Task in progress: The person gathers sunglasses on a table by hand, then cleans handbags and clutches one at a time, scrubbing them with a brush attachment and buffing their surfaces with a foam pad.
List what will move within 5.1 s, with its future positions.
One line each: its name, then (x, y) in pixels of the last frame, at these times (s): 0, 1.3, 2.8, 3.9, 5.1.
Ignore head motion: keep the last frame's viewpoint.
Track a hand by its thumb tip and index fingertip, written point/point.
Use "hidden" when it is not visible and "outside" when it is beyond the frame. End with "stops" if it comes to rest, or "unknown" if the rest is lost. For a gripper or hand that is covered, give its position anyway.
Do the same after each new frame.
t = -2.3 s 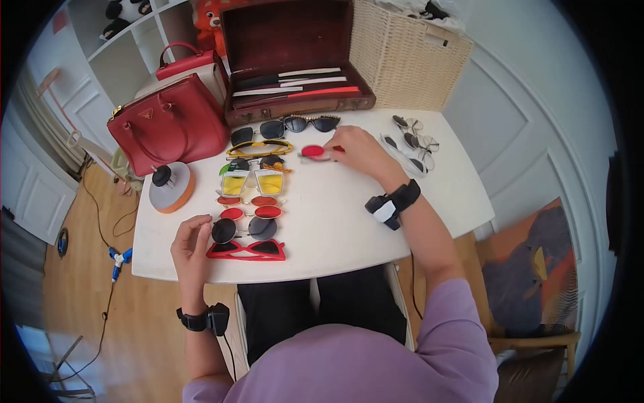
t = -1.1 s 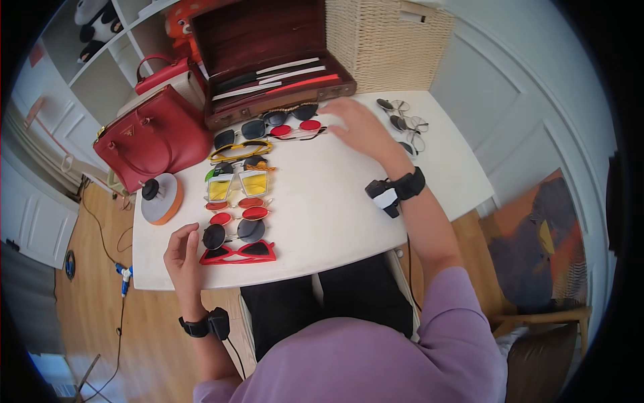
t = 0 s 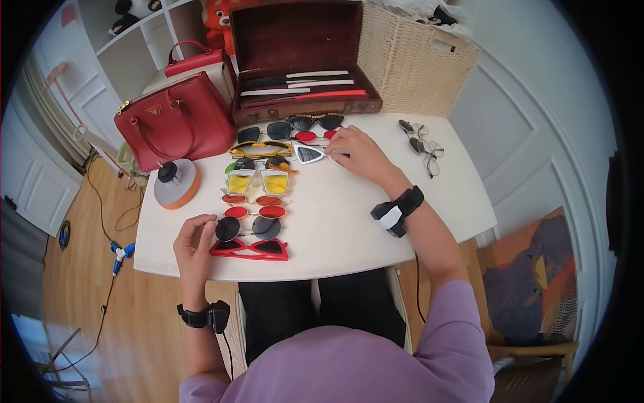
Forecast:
clear wire-frame glasses: (422, 134) (438, 145) (326, 167) stops
round dark sunglasses with thin metal frame: (411, 136) (411, 136) (410, 135) (338, 208) (331, 202)
right hand: (336, 160)/(330, 153) (434, 154)/(437, 141) (409, 142)/(408, 131) (363, 202)/(352, 187) (334, 205)/(333, 197)

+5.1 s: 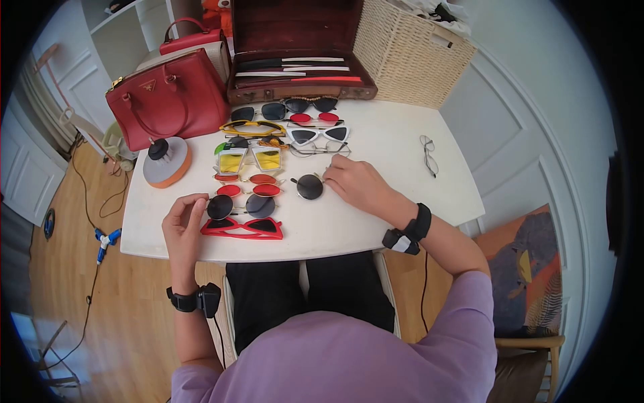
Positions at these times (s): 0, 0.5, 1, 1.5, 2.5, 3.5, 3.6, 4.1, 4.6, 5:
round dark sunglasses with thin metal frame: (324, 183) (318, 166) stops
clear round wire-frame glasses: (429, 155) (429, 155) (423, 159) (335, 199) (319, 184) stops
yellow-framed sunglasses: (254, 128) (254, 128) (254, 128) (254, 128) (254, 128) (257, 128) (258, 132) (256, 81) (333, 89) (392, 112)
right hand: (328, 186)/(327, 178) (339, 165)/(337, 157) (428, 175)/(425, 162) (364, 205)/(350, 192) (307, 148)/(304, 123) (304, 149)/(303, 129) (304, 147)/(303, 128) (300, 137)/(297, 114) (340, 95)/(329, 92) (396, 113)/(398, 120)

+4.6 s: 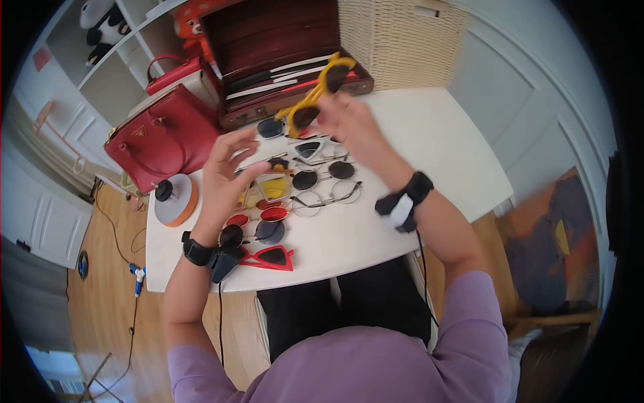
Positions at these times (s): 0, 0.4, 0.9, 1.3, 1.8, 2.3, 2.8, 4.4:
yellow-framed sunglasses: (319, 94) (397, 100) (393, 102) (398, 95) (396, 91) (395, 88) (398, 89) (400, 101)
left hand: (264, 166)/(254, 134) (229, 145)/(226, 131) (220, 141)/(219, 130) (221, 143)/(221, 133) (224, 144)/(224, 133) (223, 143)/(223, 133) (224, 144)/(225, 134) (229, 146)/(229, 137)
right hand: (325, 100)/(314, 98) (399, 101)/(404, 108) (404, 104)/(397, 97) (401, 105)/(396, 91) (382, 109)/(385, 91) (382, 104)/(388, 87) (389, 94)/(395, 92) (404, 100)/(405, 97)

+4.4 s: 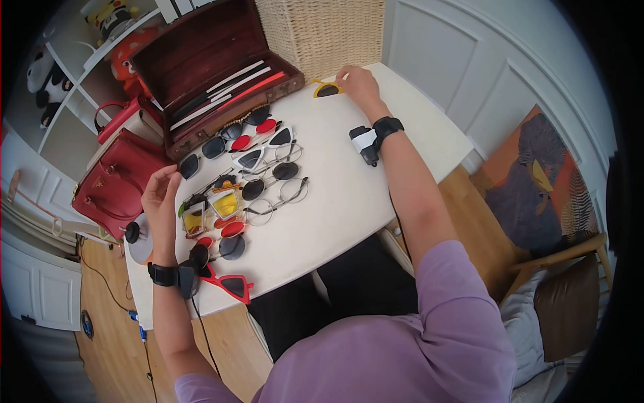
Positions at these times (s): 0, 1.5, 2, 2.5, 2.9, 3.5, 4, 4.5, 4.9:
clear round wire-frame glasses: (277, 201) (277, 201) (277, 201) (277, 201) (277, 201) (277, 201) (271, 206) (360, 132) (335, 96)
left hand: (176, 177)/(174, 168) (179, 178)/(177, 169) (180, 177)/(178, 170) (179, 177)/(178, 170) (180, 177)/(178, 170) (179, 188)/(180, 179) (193, 198)/(189, 191) (181, 186)/(178, 186) (176, 184)/(173, 183)
right hand: (338, 85)/(339, 82) (328, 86)/(330, 78) (321, 101)/(323, 77) (318, 102)/(323, 77) (315, 104)/(323, 78) (305, 86)/(311, 66) (271, 219)/(260, 208) (371, 144)/(359, 138) (361, 107)/(338, 96)

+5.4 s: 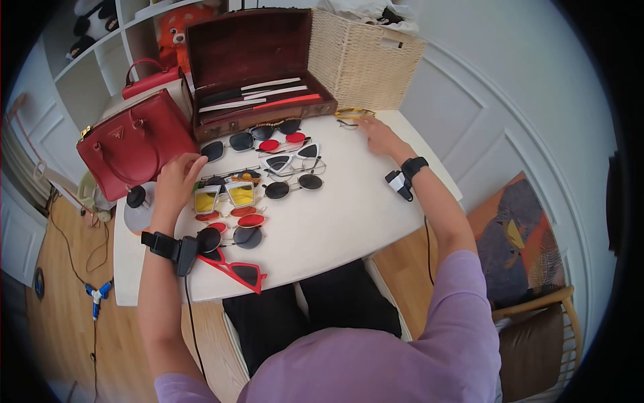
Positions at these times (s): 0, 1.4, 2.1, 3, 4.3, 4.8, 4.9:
white cat-eye sunglasses: (293, 156) (293, 156) (293, 156) (293, 156) (374, 153) (373, 143) (373, 141)
clear wire-frame glasses: (297, 169) (297, 169) (319, 182) (362, 138) (363, 133) stops
round dark sunglasses with thin metal frame: (294, 185) (359, 127) stops
right hand: (374, 139)/(356, 121) (376, 140)/(361, 127) (329, 203)/(316, 178) (361, 156)/(365, 137) (372, 175)/(373, 151) (361, 156)/(362, 134) (336, 159)/(333, 134)

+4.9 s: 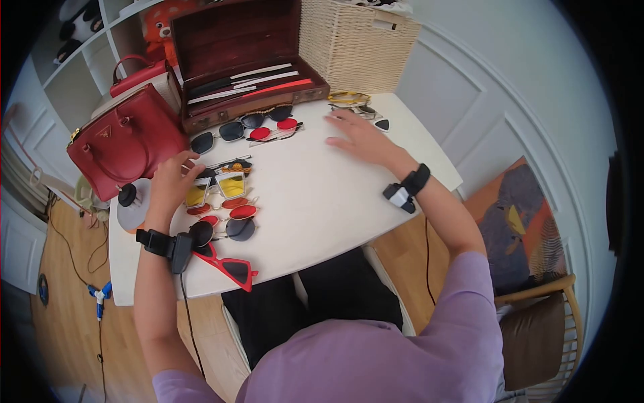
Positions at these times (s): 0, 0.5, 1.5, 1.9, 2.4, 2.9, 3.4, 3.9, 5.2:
red oval-lens wire sunglasses: (274, 130) (313, 153) (373, 137) stops
black sunglasses with gold trim: (267, 116) (267, 116) (267, 116) (267, 116) (264, 118) (326, 166) (388, 151) stops
red cat-eye sunglasses: (220, 265) (220, 265) (220, 265) (220, 265) (220, 265) (220, 265) (220, 265) (221, 267) (395, 165)
right hand: (329, 145)/(326, 119) (327, 189)/(321, 153) (373, 155)/(369, 136) (369, 144)/(366, 122) (267, 140)/(262, 114) (334, 194)/(328, 160) (388, 173)/(391, 147) (249, 301)/(225, 278) (399, 166)/(397, 155)

